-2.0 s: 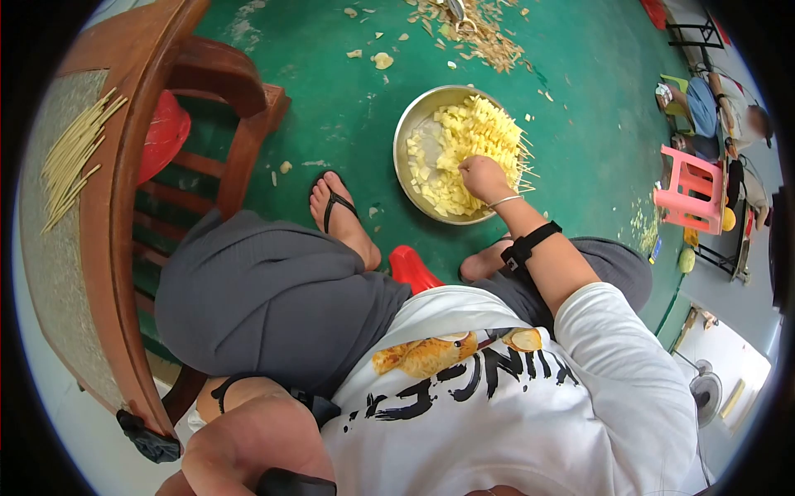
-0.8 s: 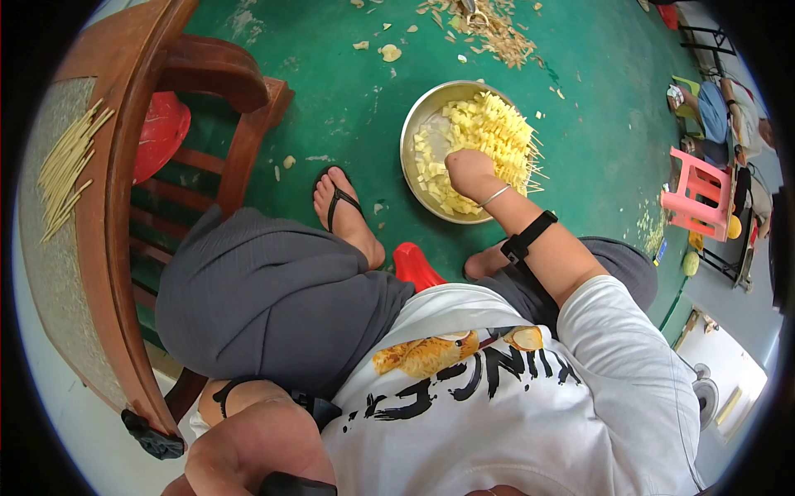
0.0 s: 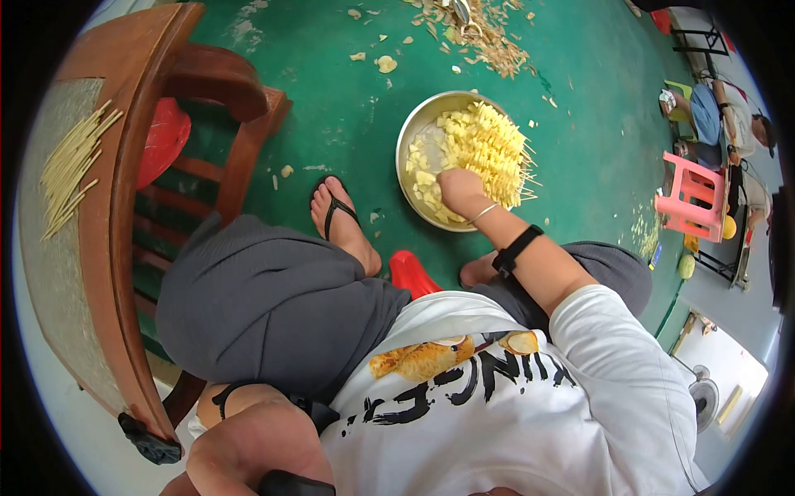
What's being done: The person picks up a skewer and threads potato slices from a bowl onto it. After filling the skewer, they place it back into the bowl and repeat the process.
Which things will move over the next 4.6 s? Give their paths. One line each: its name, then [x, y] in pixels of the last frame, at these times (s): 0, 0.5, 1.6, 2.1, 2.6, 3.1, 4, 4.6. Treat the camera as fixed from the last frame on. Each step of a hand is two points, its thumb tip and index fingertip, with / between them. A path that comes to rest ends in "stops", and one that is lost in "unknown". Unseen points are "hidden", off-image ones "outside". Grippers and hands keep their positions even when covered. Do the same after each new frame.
bamboo skewer with potato slices: [435, 184] [437, 185] [441, 177] [430, 182] [425, 182] [426, 189] [450, 176] [446, 180]
right hand: [451, 188]/[450, 189] [455, 188]/[453, 189] [461, 182]/[454, 181] [447, 186]/[446, 187] [438, 183]/[438, 185] [439, 190]/[438, 189] [467, 179]/[466, 181] [466, 186]/[459, 183]

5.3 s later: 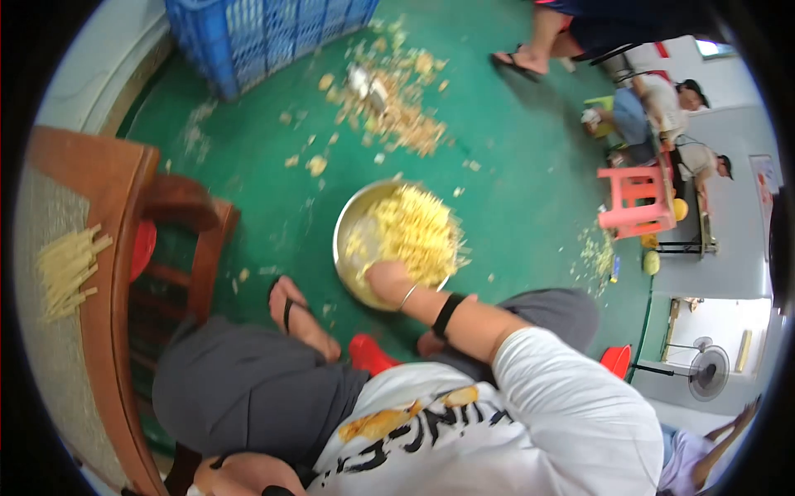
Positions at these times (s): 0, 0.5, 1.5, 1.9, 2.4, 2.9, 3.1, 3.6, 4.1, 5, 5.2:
bamboo skewer with potato slices: [365, 275] [384, 278] [423, 282] [421, 285] [417, 285] [420, 272] [414, 278] [385, 276] [377, 273] stops

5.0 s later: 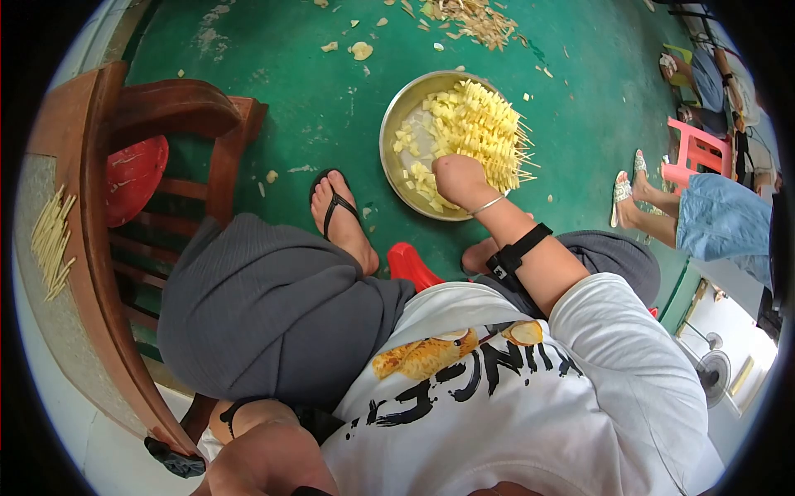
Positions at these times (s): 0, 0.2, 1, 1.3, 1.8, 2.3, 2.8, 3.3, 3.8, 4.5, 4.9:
bamboo skewer with potato slices: [430, 175] [429, 173] [430, 167] [428, 168] [423, 168] [425, 167] [433, 152] [423, 155] [428, 151] [420, 149] [426, 169]
right hand: [445, 176]/[442, 175] [447, 175]/[446, 174] [447, 171]/[447, 172] [446, 173]/[446, 173] [439, 172]/[438, 173] [441, 170]/[440, 171] [452, 159]/[449, 159] [442, 161]/[440, 161] [448, 158]/[445, 157] [437, 156]/[436, 156] [446, 166]/[442, 166]

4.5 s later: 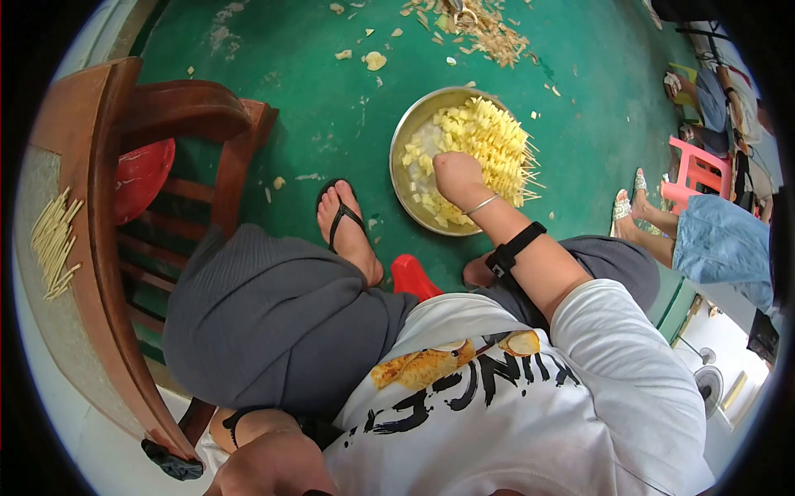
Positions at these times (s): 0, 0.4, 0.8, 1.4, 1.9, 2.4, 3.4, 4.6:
bamboo skewer with potato slices: [430, 165] [435, 184] [452, 197] [451, 180] [445, 181] [434, 187] [445, 174] [440, 183]
right hand: [447, 172]/[445, 172] [454, 183]/[450, 182] [471, 200]/[464, 197] [465, 186]/[459, 182] [463, 191]/[461, 190] [452, 190]/[451, 190] [462, 180]/[461, 180] [457, 192]/[456, 193]

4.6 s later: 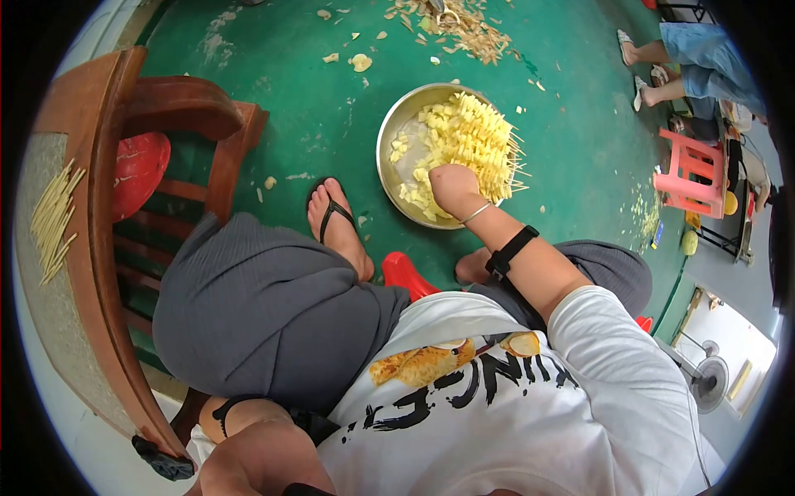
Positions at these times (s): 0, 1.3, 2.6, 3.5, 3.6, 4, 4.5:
bamboo skewer with potato slices: [426, 176] [427, 161] [418, 153] [410, 146] [413, 147] stops
right hand: [443, 184]/[442, 185] [444, 169]/[443, 171] [431, 157]/[430, 157] [429, 149]/[426, 150] [434, 153]/[431, 154] stops

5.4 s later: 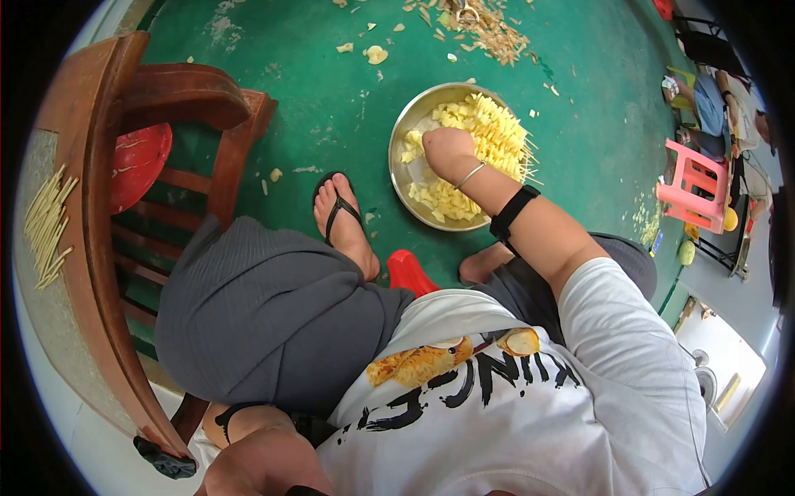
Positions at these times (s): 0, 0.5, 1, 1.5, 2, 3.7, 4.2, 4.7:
bamboo skewer with potato slices: [419, 140] [429, 149] [422, 147] [417, 148] [434, 159] hidden [418, 159] [429, 163]
right hand: [438, 149]/[436, 151] [451, 157]/[448, 157] [441, 154]/[438, 157] [436, 158]/[435, 160] [457, 168]/[451, 167] unknown

